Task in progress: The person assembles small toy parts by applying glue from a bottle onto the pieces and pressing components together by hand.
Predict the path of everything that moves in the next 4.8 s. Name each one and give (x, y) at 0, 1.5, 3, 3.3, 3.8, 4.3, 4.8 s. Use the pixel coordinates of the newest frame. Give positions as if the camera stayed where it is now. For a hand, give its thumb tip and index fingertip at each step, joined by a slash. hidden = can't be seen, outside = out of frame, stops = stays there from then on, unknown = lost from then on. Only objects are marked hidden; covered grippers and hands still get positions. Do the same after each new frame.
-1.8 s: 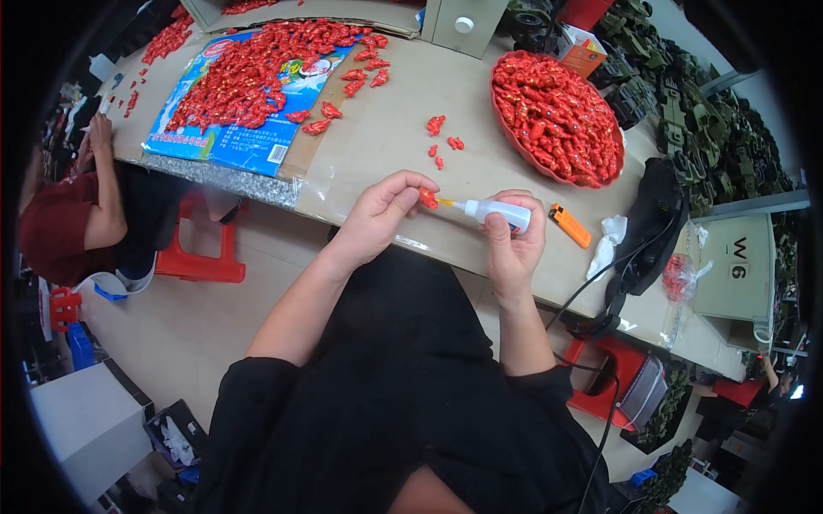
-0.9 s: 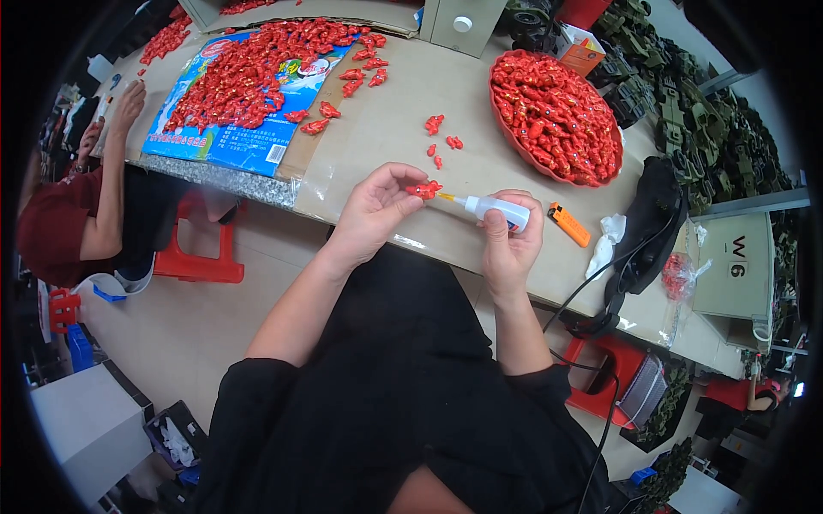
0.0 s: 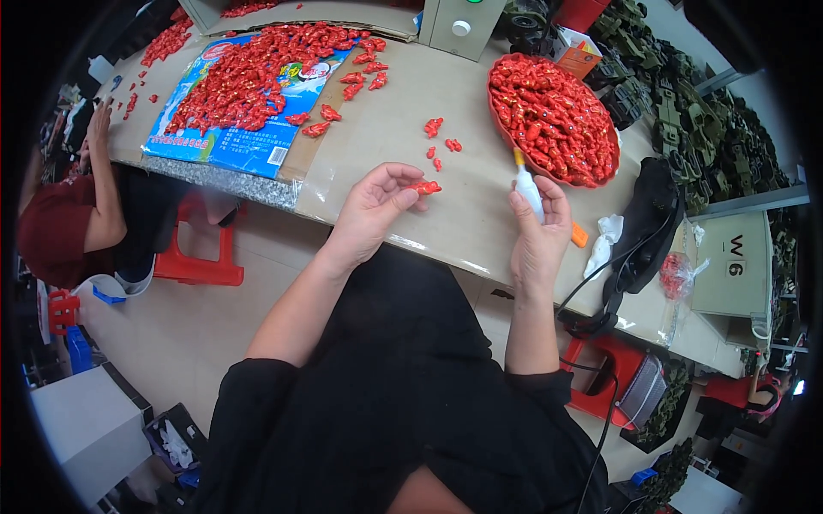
red toy body with gold markings: (426, 188) (434, 197) (453, 227) stops
tiny red toy part: (437, 164) (475, 208) (465, 230) (465, 230) (463, 226) stops
left hand: (418, 193)/(423, 178) (419, 193)/(432, 186) (441, 221)/(452, 219) (443, 222)/(452, 219) (443, 218)/(455, 216) (446, 226)/(461, 210) (449, 228)/(463, 215)
right hand: (525, 193)/(542, 182) (490, 206)/(478, 208) (469, 235)/(472, 232) (470, 231)/(471, 230) (468, 228)/(467, 228) stops

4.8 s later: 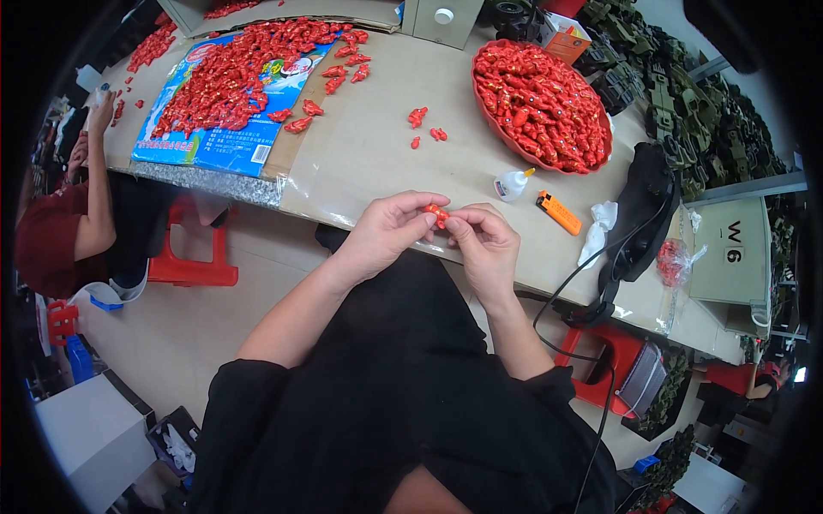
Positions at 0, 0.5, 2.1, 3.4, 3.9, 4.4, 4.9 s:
left hand: (436, 219)/(450, 205) (436, 219)/(451, 205) (434, 224)/(448, 222) (432, 227)/(449, 222) (436, 225)/(450, 217) (440, 221)/(453, 217) (445, 220)/(458, 210)

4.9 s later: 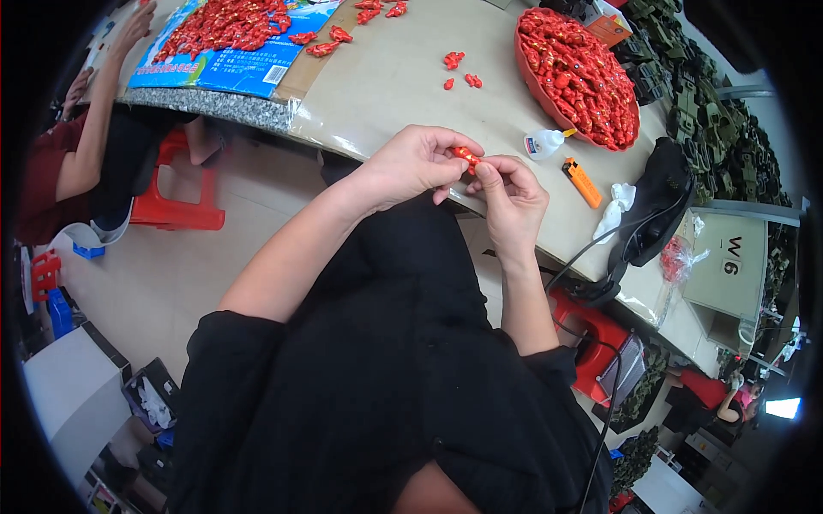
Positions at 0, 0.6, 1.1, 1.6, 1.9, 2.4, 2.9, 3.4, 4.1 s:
left hand: (471, 166)/(484, 159) (468, 169)/(484, 160) (464, 160)/(476, 162) (462, 164)/(475, 165) (463, 162)/(475, 163) (459, 168)/(473, 156) (454, 172)/(473, 143) (455, 150)/(472, 150) (469, 159)/(476, 164)
right hand: (484, 166)/(479, 163) (482, 166)/(477, 164) (478, 174)/(476, 170) (474, 177)/(471, 172) (474, 177)/(472, 171) (481, 178)/(481, 170) (478, 184)/(488, 168) (482, 176)/(481, 164) (488, 168)/(480, 163)

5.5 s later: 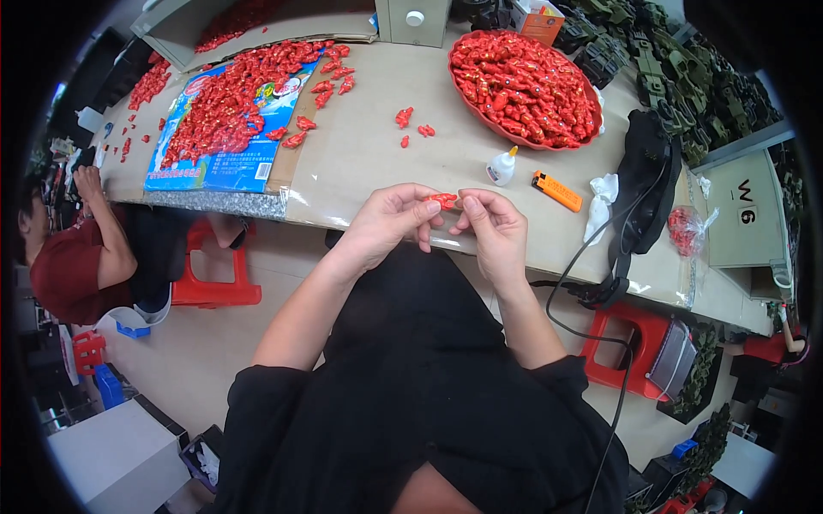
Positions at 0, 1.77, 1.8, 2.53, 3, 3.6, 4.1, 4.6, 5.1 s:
white glue bottle with yellow nozzle: (502, 168) (501, 170) (499, 171) (492, 180) (478, 193) stops
red toy body with gold markings: (404, 117) (384, 148) (388, 156) (410, 176) (410, 179) hidden hidden (408, 179) (407, 178)
left hand: (438, 203)/(447, 206) (390, 158)/(394, 149) (394, 169)/(401, 160) (420, 192)/(418, 173) (422, 194)/(416, 176) unknown
right hand: (472, 200)/(461, 195) (501, 176)/(505, 156) (504, 175)/(503, 156) (494, 184)/(501, 168) (469, 201)/(486, 185) stops

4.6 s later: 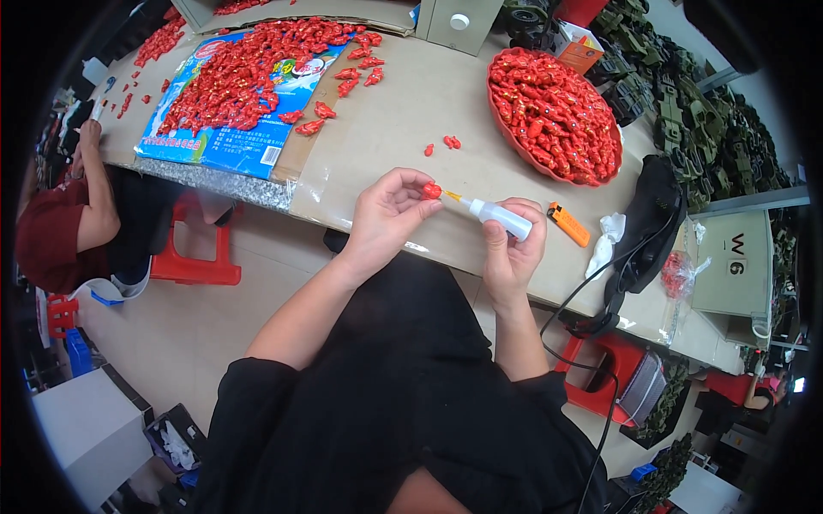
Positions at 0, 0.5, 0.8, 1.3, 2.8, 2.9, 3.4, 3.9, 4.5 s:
white glue bottle with yellow nozzle: (503, 218) (501, 221) (511, 214) (497, 208) (494, 218) (497, 217) (501, 215) (496, 219) (517, 205)
red toy body with gold markings: (432, 190) (431, 190) (434, 187) (416, 195) (419, 198) (420, 199) (425, 191) stops
left hand: (439, 204)/(434, 185) (438, 202)/(434, 185) (426, 190)/(433, 179) (407, 177)/(426, 190) (411, 183)/(429, 194) (412, 184)/(429, 192) (425, 197)/(428, 172) (425, 198)/(427, 171) (420, 192)/(425, 172)
right hand: (488, 224)/(508, 210) (487, 224)/(506, 212) (504, 216)/(515, 204) (492, 211)/(502, 195) (485, 219)/(498, 208) (489, 217)/(501, 206) (497, 216)/(505, 203) (488, 218)/(501, 206) (512, 209)/(523, 196)

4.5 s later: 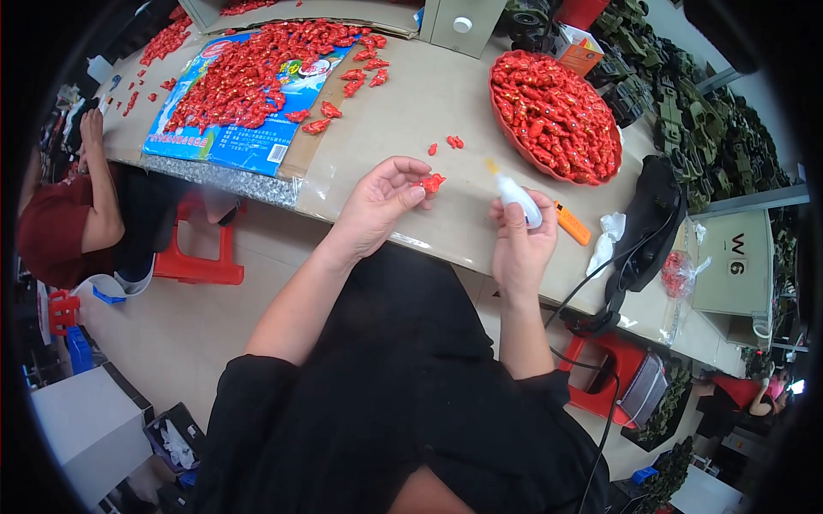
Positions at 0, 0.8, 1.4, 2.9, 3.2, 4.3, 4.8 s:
red toy body with gold markings: (431, 184) (410, 183) (419, 191) (445, 218) stops
tiny red toy part: (432, 149) (432, 149) (449, 194) (457, 221) stops
left hand: (424, 190)/(429, 170) (395, 168)/(414, 171) (401, 173)/(424, 180) (431, 206)/(444, 209) (432, 206)/(445, 208) (439, 213)/(455, 203) (442, 221)/(458, 207)
right hand: (514, 207)/(524, 195) (461, 179)/(460, 163) (460, 192)/(451, 190) (468, 222)/(463, 226) (468, 222)/(464, 226) (465, 219)/(463, 220) (458, 222)/(457, 223)

